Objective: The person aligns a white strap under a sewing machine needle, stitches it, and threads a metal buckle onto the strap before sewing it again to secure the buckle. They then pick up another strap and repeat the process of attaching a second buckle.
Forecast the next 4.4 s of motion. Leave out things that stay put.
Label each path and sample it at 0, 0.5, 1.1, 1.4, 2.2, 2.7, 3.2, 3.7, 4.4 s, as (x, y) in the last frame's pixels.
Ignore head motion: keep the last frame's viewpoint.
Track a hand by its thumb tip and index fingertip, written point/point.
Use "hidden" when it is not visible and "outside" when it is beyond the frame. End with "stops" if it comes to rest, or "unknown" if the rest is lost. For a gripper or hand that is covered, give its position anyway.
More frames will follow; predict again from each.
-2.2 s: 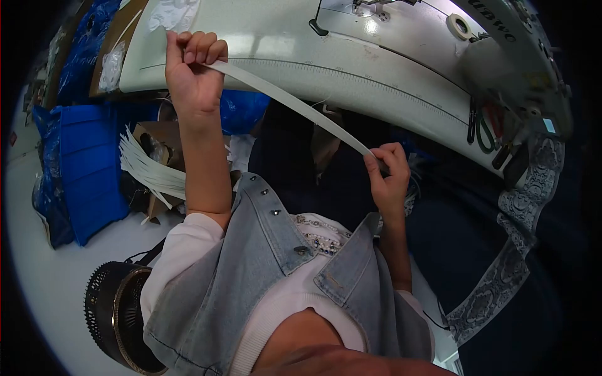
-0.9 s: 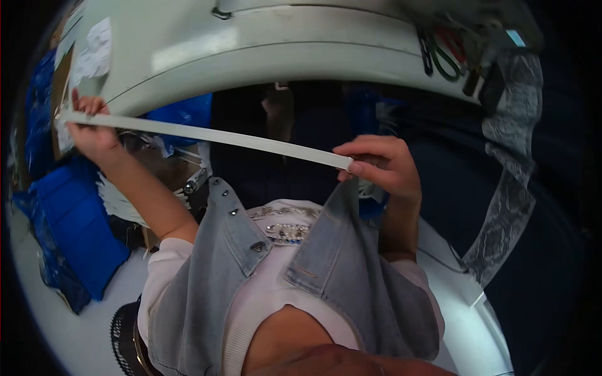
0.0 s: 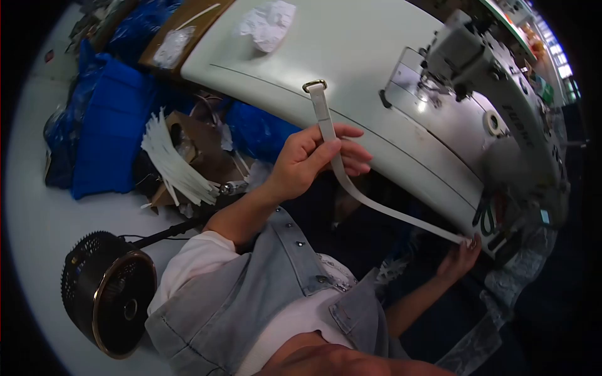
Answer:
white strap with two gold buckles: (369, 202) (359, 260) (366, 260) (366, 221) (349, 256) (360, 257) (353, 259) (333, 259) (334, 262)
left hand: (334, 138)/(356, 132) (384, 225)/(388, 240) (386, 228)/(388, 244) (386, 199)/(399, 185) (390, 194)/(394, 191) (394, 208)/(399, 203) (392, 205)/(397, 203) (373, 191)/(375, 192) (375, 201)/(376, 191)
right hand: (465, 242)/(475, 233) (405, 224)/(415, 206) (406, 229)/(420, 210) (434, 214)/(437, 207) (422, 206)/(404, 196) (421, 213)/(401, 225) (414, 204)/(397, 216) (389, 191)/(377, 198) (390, 192)/(383, 190)

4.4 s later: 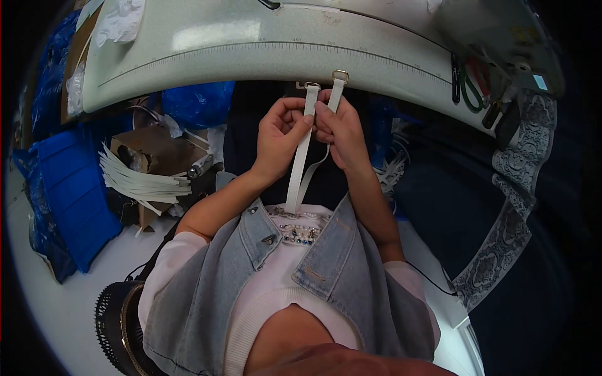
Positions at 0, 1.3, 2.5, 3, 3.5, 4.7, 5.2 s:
white strap with two gold buckles: (293, 209) outside (376, 268) (408, 185) (369, 170) hidden hidden

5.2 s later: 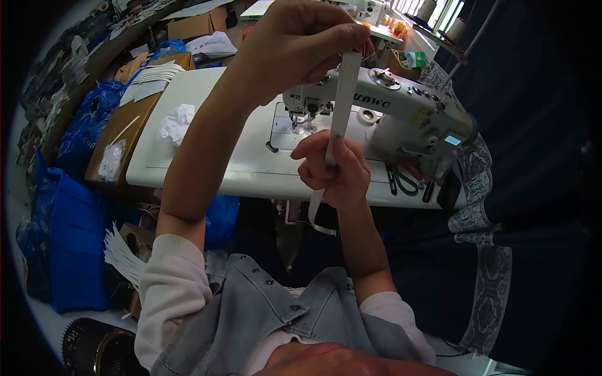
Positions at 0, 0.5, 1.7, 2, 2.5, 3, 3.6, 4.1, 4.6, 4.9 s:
white strap with two gold buckles: (333, 149) (340, 152) (309, 207) (311, 199) (312, 174) (308, 147) (310, 156) (327, 230) (409, 291) hidden
left hand: (354, 33)/(360, 47) (359, 27)/(365, 37) (318, 177)/(321, 189) (323, 166)/(328, 177) (322, 127)/(329, 133) (316, 86)/(325, 97) (320, 95)/(330, 99) (327, 179)/(335, 175) (348, 248)/(353, 248) (225, 229)/(230, 229)
right hand: (345, 136)/(293, 153) (351, 137)/(301, 154) (307, 156)/(303, 152) (312, 142)/(309, 143) (311, 103)/(303, 104) (306, 66)/(300, 68) (310, 70)/(302, 66) (355, 192)/(349, 194) (421, 274)/(420, 278) (383, 273)/(387, 272)

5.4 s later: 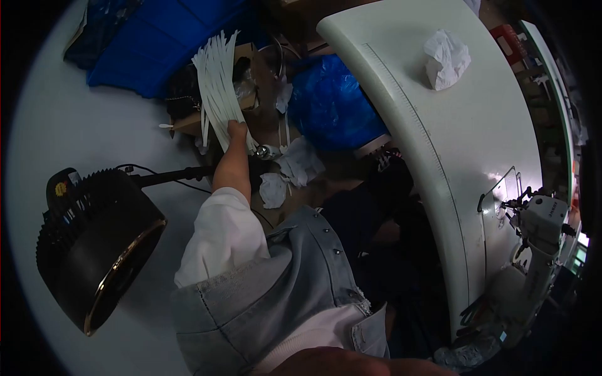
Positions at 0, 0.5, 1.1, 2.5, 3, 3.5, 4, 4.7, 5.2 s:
plain white strap: hidden hidden outside (434, 222) (467, 224) (464, 229) (475, 225) (474, 234) (471, 225)
left hand: (242, 123)/(237, 122) (248, 122)/(238, 122) (398, 84)/(416, 65) (512, 165)/(508, 164) (504, 185)/(509, 172) (502, 194)/(506, 188) (500, 199)/(502, 196) (497, 200)/(499, 197) (490, 184)/(492, 179)
right hand: (388, 295)/(393, 291) (394, 302)/(396, 295) (421, 256)/(429, 245) (443, 295)/(449, 280) (453, 250)/(467, 235) (467, 236)/(483, 224) (479, 226)/(490, 214) (480, 228)/(490, 217) (481, 227)/(493, 213)

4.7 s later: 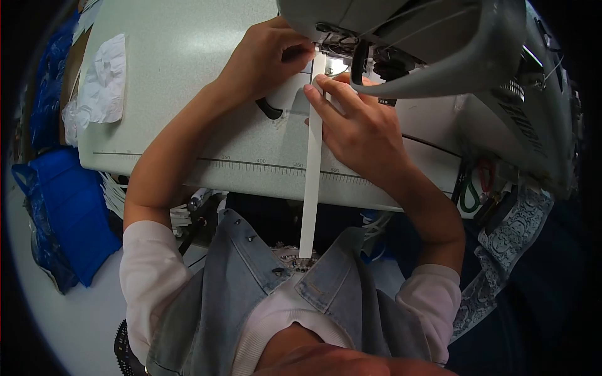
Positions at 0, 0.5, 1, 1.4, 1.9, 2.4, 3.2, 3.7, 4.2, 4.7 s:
plain white strap: (315, 141) (311, 127) (313, 111) (315, 100) (315, 90) (316, 85) (315, 80) (311, 82) (310, 89) (323, 89)
crumpled white paper wrapper: (103, 82) (103, 82) (103, 82) (103, 82) (103, 82) (103, 82) (103, 82) (103, 82) (110, 77) (135, 69)
left hand: (308, 55)/(308, 48) (290, 47)/(286, 39) (308, 62)/(308, 42) (311, 62)/(311, 45) (318, 78)/(307, 41) (318, 83)/(309, 40) (305, 77)/(284, 48) (299, 61)/(300, 36) (103, 90)/(96, 89) (128, 90)/(123, 86)
right hand: (325, 118)/(314, 93) (329, 113)/(309, 84) (338, 119)/(312, 100) (336, 116)/(316, 102) (338, 117)/(318, 107) (339, 117)/(318, 105) (339, 112)/(318, 98) (334, 110)/(315, 98) (329, 105)/(320, 99) (334, 106)/(327, 99)

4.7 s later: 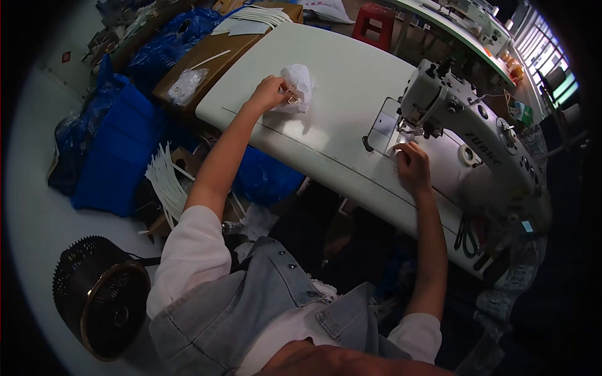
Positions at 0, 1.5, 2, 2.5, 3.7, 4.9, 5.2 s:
gold metal buckle: (292, 98) (403, 151) (398, 143) (400, 133) (396, 142) stops
left hand: (288, 94)/(284, 90) (389, 151)/(399, 146) (390, 144)/(398, 140) (396, 133)/(397, 129) (392, 141)/(398, 136) (386, 140)/(395, 138) (390, 144)/(394, 138)
right hand: (401, 153)/(398, 150) (407, 150)/(404, 147) (400, 146)/(402, 146) (392, 148)/(394, 151) (402, 158)/(404, 159) (395, 157)/(395, 146) (393, 163)/(393, 146)

